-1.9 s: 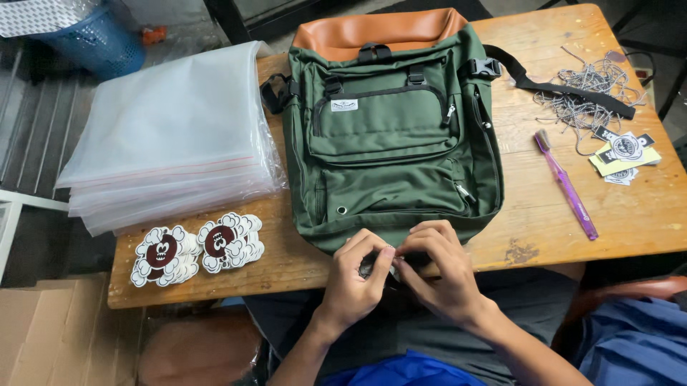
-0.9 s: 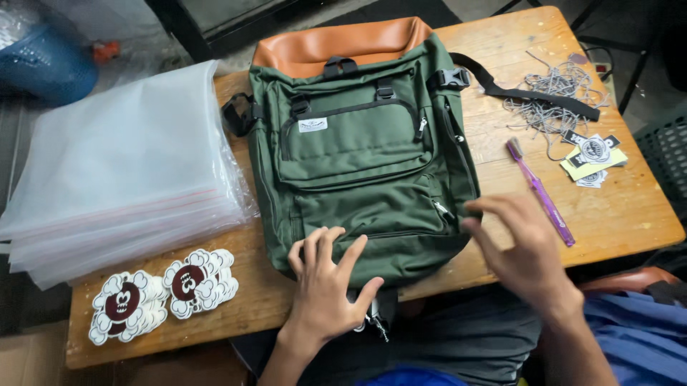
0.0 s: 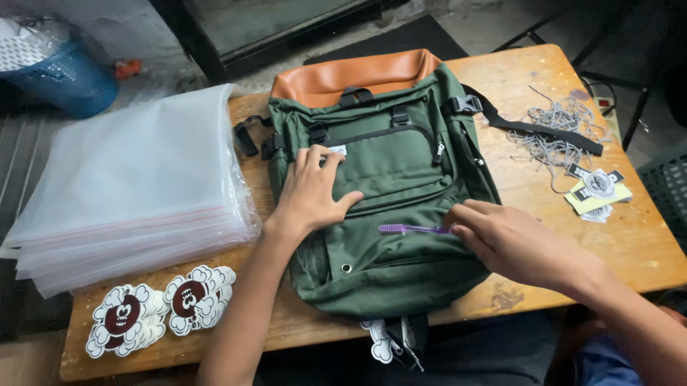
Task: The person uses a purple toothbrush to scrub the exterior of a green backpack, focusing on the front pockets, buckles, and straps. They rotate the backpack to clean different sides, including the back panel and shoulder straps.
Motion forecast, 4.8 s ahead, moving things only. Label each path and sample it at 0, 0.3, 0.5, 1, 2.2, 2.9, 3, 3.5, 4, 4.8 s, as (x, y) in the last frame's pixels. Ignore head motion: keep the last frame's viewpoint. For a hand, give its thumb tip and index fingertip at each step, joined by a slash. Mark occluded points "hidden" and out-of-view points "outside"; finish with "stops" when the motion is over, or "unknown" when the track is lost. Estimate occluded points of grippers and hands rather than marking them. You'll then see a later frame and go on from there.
purple toothbrush: (440, 229) (438, 127) (410, 136) (413, 140) (414, 240) (429, 203) (417, 162) (339, 143) (342, 146) (309, 148)
left hand: (361, 202)/(342, 166) (359, 208)/(311, 155) (348, 214)/(306, 154) (347, 216)/(316, 160) (332, 202)/(314, 165) (332, 198)/(315, 156) (330, 196)/(318, 160) (317, 164)/(316, 171) (338, 166)/(315, 166) (327, 166)/(310, 155)
right hand: (458, 237)/(457, 240) (450, 136)/(449, 131) (426, 148)/(421, 146) (428, 149)/(424, 150) (432, 252)/(436, 258) (453, 217)/(449, 215) (440, 174)/(427, 165) (340, 162)/(364, 161) (350, 172)/(364, 168) (339, 158)/(310, 148)

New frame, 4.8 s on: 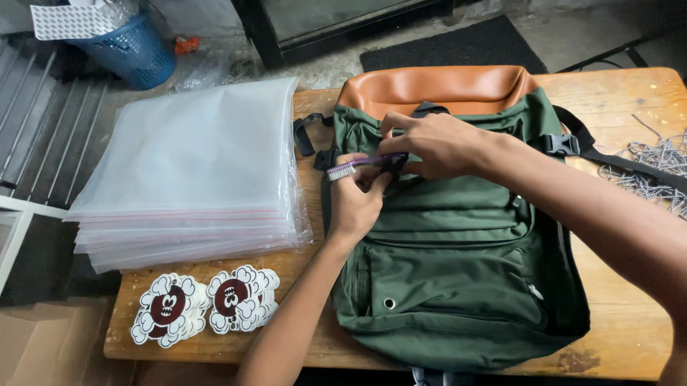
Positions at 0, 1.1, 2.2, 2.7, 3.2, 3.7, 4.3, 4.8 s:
green backpack with brown leather base: (451, 217) (451, 220) (451, 219) (458, 256) (463, 252) (456, 254) (456, 255) (464, 259)
purple toothbrush: (378, 161) (422, 108) (513, 142) (479, 203) (507, 180) (500, 180) (502, 192) (507, 211)
left hand: (393, 181)/(375, 166) (388, 182)/(380, 168) (477, 211)/(467, 221) (492, 241)/(473, 251) (488, 219)/(490, 219) (475, 213)/(480, 213) (466, 217)/(478, 206) (448, 274)/(465, 247)
right hand: (409, 175)/(380, 161) (438, 141)/(419, 80) (486, 177)/(512, 187) (487, 223)/(506, 233) (494, 212)/(502, 221) (504, 213)/(512, 219) (498, 215)/(513, 227) (516, 246)/(516, 247)

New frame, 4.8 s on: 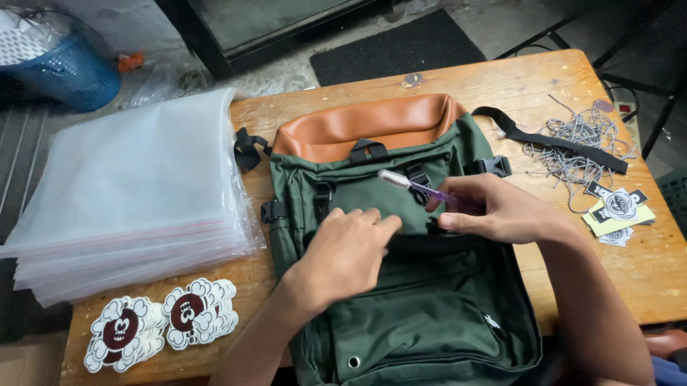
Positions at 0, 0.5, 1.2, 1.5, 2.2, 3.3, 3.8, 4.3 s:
purple toothbrush: (429, 193) (428, 281) (409, 233) (393, 238) (428, 197) (443, 231) (389, 190) (452, 213)
left hand: (383, 258)/(397, 230) (347, 329)/(345, 294) (347, 348)/(336, 304) (347, 345)/(332, 336) (368, 341)/(340, 328) (335, 224)/(332, 190) (340, 167)/(334, 172) (343, 173)/(336, 175)
right hand: (438, 224)/(442, 225) (455, 298)/(426, 271) (430, 248)/(420, 244) (414, 253)/(394, 249) (453, 210)/(443, 210) (469, 249)/(456, 243) (414, 207)/(402, 202) (475, 231)/(464, 227)

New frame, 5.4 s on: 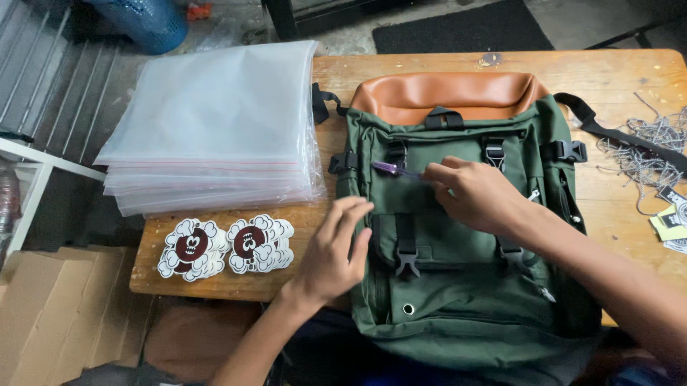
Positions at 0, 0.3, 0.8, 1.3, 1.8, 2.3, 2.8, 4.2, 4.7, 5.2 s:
purple toothbrush: (426, 177) (466, 264) (561, 218) (589, 141) (484, 116) (473, 140) (442, 114) (467, 105) (433, 67) (453, 94)
left hand: (370, 235)/(372, 211) (377, 215)/(383, 190) (445, 231)/(439, 205) (444, 231)/(440, 203) (403, 133)/(403, 121) (394, 121)/(382, 124) (390, 134)/(376, 107) (389, 139)/(378, 123) (388, 139)/(364, 81) (386, 142)/(376, 107)
right hand: (443, 193)/(429, 187) (486, 271)/(473, 275) (587, 236)/(574, 234) (599, 158)/(589, 152) (487, 138)/(494, 130) (477, 155)/(485, 149) (453, 126)/(452, 122) (476, 114)/(474, 111) (440, 85)/(440, 77) (463, 97)/(462, 99)

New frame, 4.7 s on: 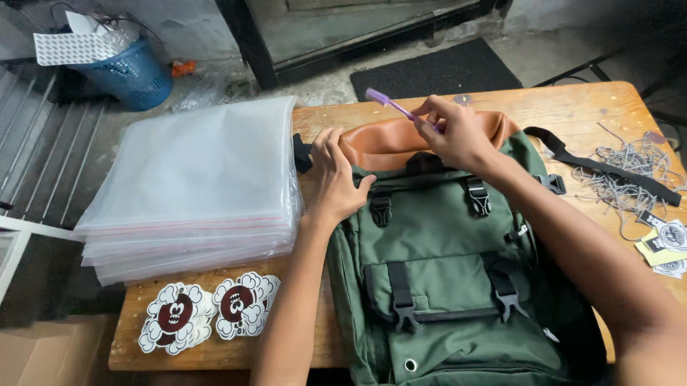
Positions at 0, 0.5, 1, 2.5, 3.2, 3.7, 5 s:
purple toothbrush: (410, 115) (432, 140) (494, 150) (529, 106) (561, 150) (491, 204) (532, 245)
left hand: (374, 185)/(345, 133) (372, 187)/(359, 156) (367, 178)/(365, 157) (354, 153)/(357, 145) (351, 159)/(356, 154) (342, 178)/(362, 144) (414, 314)/(439, 269)
right hand: (419, 131)/(418, 123) (442, 142)/(441, 144) (504, 161)/(515, 162) (513, 145)/(541, 128) (570, 156)/(585, 163) (505, 219)/(498, 208) (547, 288)/(532, 259)

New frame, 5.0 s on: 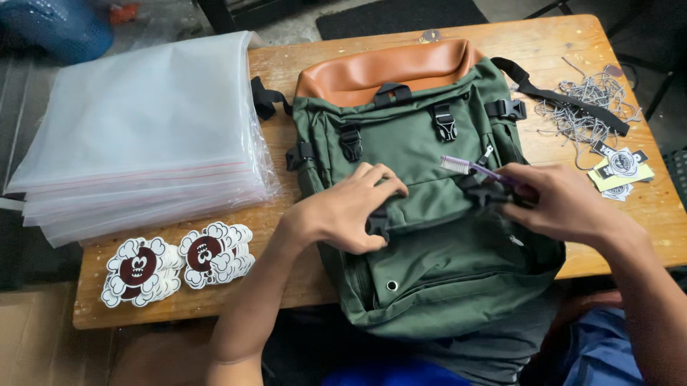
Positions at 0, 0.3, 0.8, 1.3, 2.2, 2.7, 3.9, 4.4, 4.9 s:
green backpack with brown leather base: (419, 187) (433, 183) (421, 186) (427, 186) (425, 181) (422, 186) (419, 190) (419, 195) (425, 192)
purple toothbrush: (494, 176) (497, 100) (494, 247) (441, 219) (610, 178) (468, 236) (538, 178) (530, 178) (506, 121)
left hand: (381, 247)/(405, 203) (350, 124)/(354, 110) (390, 192)/(391, 184) (392, 170)/(387, 170) (361, 190)/(391, 182) (362, 187)/(382, 181) (398, 201)/(401, 187) (500, 187)/(477, 172) (470, 182)/(456, 196)
right hand: (506, 215)/(494, 189) (487, 145)/(506, 103) (512, 263)/(496, 257) (460, 232)/(446, 228) (635, 199)/(630, 204) (477, 248)/(474, 248) (537, 207)/(538, 195) (508, 217)/(540, 192) (514, 147)/(508, 136)

